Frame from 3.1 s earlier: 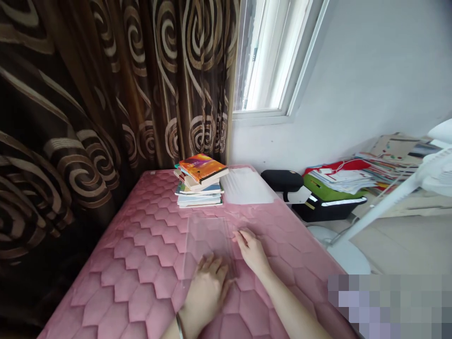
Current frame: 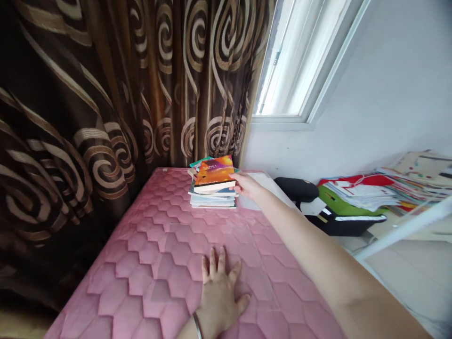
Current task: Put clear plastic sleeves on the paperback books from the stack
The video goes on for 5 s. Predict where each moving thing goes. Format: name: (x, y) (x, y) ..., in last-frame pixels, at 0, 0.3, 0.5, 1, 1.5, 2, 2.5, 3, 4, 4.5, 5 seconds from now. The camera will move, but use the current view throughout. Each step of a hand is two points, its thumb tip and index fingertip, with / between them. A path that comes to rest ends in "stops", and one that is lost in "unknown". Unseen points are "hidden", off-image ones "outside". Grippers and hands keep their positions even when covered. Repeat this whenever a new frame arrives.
orange and purple paperback book: (215, 172) (231, 211) (246, 248) (241, 259) (241, 260) (242, 261) (243, 262) (243, 261) (244, 260) (243, 265) (243, 257)
left hand: (248, 297)/(240, 260) (204, 257)/(207, 241) (202, 255)/(207, 242) (208, 258)/(211, 243) (222, 261)/(215, 245) (225, 265)/(216, 247) (225, 267)/(216, 247) (226, 268)/(215, 248) (224, 267)/(213, 244) (212, 251)/(215, 242) (202, 256)/(196, 245)

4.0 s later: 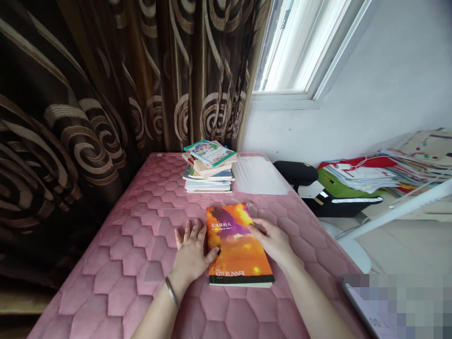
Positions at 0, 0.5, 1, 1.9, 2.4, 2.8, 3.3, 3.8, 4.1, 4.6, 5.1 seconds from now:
clear plastic book sleeve: (207, 246) (207, 246) (207, 246) (190, 230) (218, 229) (222, 229) (218, 228) stops
orange and purple paperback book: (236, 241) (234, 246) (236, 238) (228, 253) (225, 275) (228, 272) (227, 272) (226, 272) (227, 271) stops
left hand: (216, 248)/(206, 227) (204, 233)/(207, 225) (194, 238)/(189, 228) (154, 217)/(154, 219) (205, 188)/(206, 190) (205, 205)/(209, 201) (177, 323)/(180, 281) (185, 307)/(185, 271) (185, 306)/(184, 272) (187, 307)/(201, 278) (189, 310)/(199, 273)
right hand: (249, 225)/(247, 222) (229, 235)/(220, 226) (236, 191)/(231, 196) (225, 227)/(233, 218) (243, 261)/(248, 253) (252, 257)/(257, 243) (252, 266)/(254, 250) (259, 293)/(255, 250) (258, 291)/(255, 250) (241, 318)/(228, 279) (239, 308)/(228, 282)

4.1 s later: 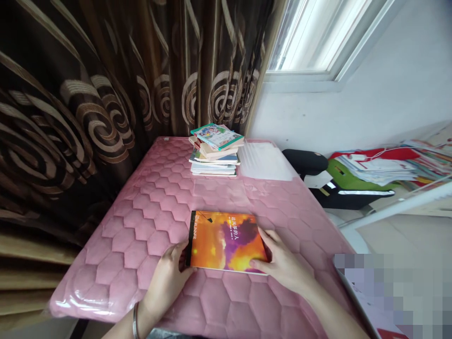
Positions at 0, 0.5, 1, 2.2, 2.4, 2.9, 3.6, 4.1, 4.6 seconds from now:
clear plastic book sleeve: (220, 204) (220, 204) (220, 204) (221, 197) (222, 195) (220, 191) (221, 188) stops
orange and purple paperback book: (226, 241) (222, 240) (224, 238) (225, 236) (226, 235) (224, 233) stops
left hand: (189, 265)/(188, 240) (190, 266)/(203, 244) (192, 267)/(202, 241) (204, 188)/(200, 189) (203, 186)/(203, 182) (202, 196)/(196, 183) (197, 193)/(194, 187) (197, 194)/(195, 189) (198, 195)/(196, 191)
right hand: (253, 258)/(254, 226) (236, 275)/(227, 246) (235, 268)/(227, 249) (202, 233)/(204, 205) (203, 228)/(205, 203) (203, 228)/(204, 204) (243, 194)/(253, 183) (246, 194)/(247, 196) (247, 194)/(249, 197)

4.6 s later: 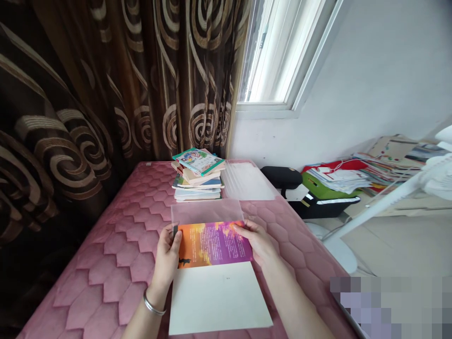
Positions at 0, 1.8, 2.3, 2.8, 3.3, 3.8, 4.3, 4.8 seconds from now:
orange and purple paperback book: (215, 273) (216, 272) (215, 268) (215, 265) (215, 266) (215, 263) stops
left hand: (181, 232)/(180, 226) (183, 232)/(184, 236) (182, 232)/(183, 238) (182, 231)/(185, 235) stops

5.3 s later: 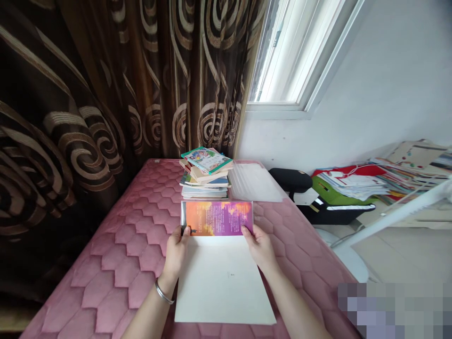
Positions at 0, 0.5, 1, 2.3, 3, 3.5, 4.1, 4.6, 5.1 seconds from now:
clear plastic book sleeve: (217, 216) (217, 216) (217, 215) (214, 225) (218, 224) (217, 223) stops
left hand: (191, 227)/(192, 234) (189, 226)/(191, 234) (190, 225)/(190, 232) (202, 237)/(207, 225) (216, 225)/(210, 207) (213, 227)/(211, 212) (200, 220)/(195, 209) (214, 222)/(213, 209) (217, 227)/(215, 211)
right hand: (242, 226)/(238, 226) (243, 227)/(238, 223) (241, 226)/(237, 225) (234, 225)/(233, 222) (235, 223)/(233, 221) (202, 219)/(203, 207) (220, 219)/(228, 211) (222, 219)/(228, 211) (207, 218)/(210, 209)

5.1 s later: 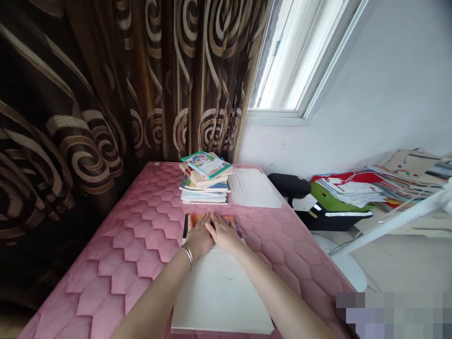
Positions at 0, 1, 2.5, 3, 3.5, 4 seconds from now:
left hand: (216, 232)/(215, 216) (194, 245)/(189, 236) (194, 245)/(190, 238) (224, 249)/(221, 235) (242, 247)/(234, 233) (242, 247)/(234, 233)
right hand: (206, 223)/(210, 214) (198, 222)/(208, 221) (190, 218)/(195, 219) (235, 230)/(240, 234) (233, 219)/(242, 221) (234, 228)/(243, 225)

